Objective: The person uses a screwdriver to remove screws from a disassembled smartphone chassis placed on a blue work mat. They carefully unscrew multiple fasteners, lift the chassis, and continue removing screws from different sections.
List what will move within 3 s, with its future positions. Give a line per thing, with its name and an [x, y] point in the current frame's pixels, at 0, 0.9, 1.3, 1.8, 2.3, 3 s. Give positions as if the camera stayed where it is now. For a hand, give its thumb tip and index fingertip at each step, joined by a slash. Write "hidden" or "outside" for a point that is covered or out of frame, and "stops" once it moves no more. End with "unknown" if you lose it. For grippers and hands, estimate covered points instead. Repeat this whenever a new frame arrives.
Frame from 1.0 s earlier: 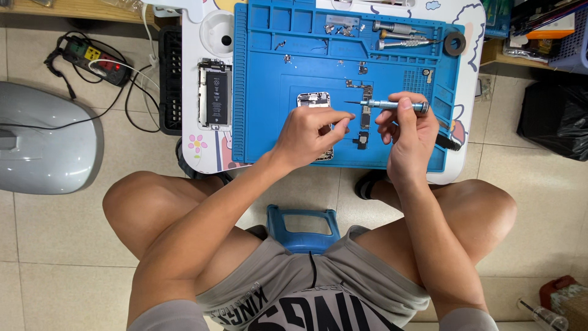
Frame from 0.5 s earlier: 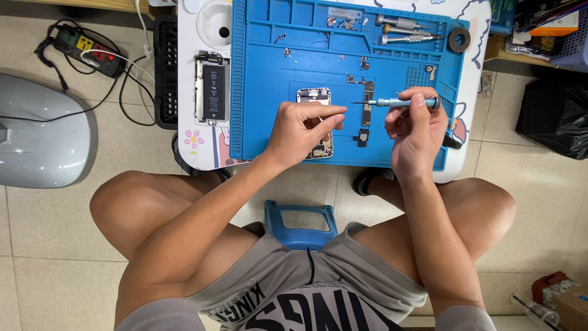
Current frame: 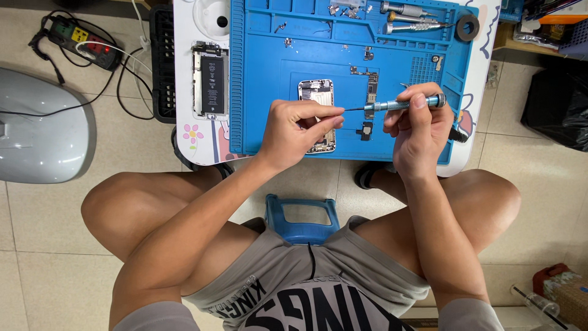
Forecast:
right hand: [420, 96]/[401, 100] [408, 102]/[389, 107] [407, 101]/[390, 106] [406, 97]/[387, 103] [404, 95]/[384, 100] [414, 92]/[393, 98]

